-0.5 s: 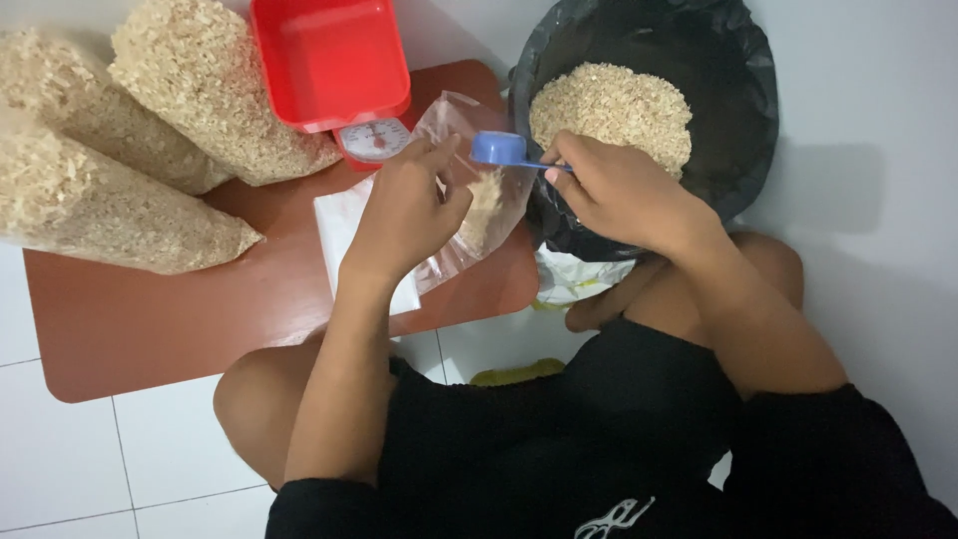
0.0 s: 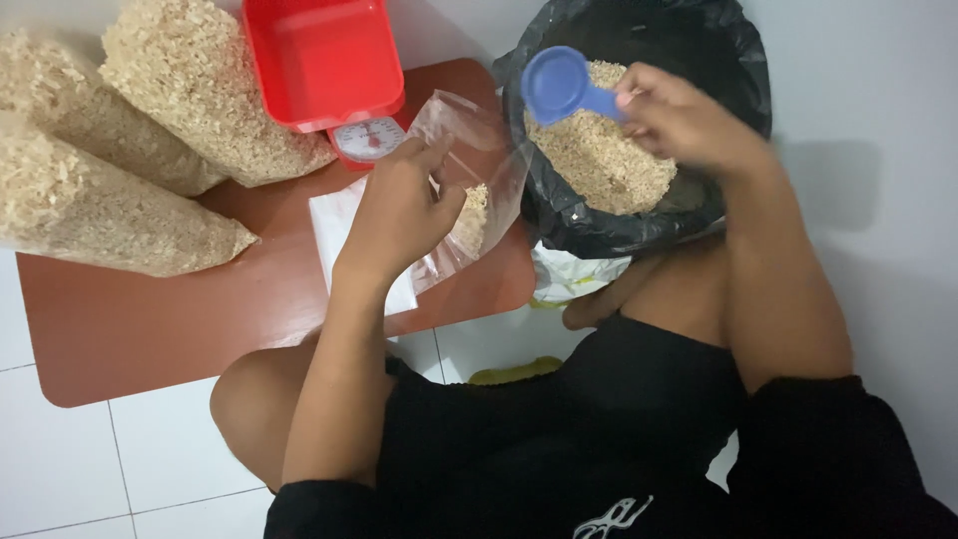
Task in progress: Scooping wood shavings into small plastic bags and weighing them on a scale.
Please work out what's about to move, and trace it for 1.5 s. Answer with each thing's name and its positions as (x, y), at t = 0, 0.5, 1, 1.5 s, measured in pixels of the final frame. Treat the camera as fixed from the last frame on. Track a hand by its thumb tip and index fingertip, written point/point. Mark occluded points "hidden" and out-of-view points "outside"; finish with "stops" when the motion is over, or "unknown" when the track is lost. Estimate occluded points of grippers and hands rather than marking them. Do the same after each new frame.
blue plastic scoop: (561, 87) (613, 136) (585, 152) (595, 126)
right hand: (624, 104)/(614, 107) (638, 145)/(636, 136) (622, 151)/(615, 160) (653, 132)/(642, 136)

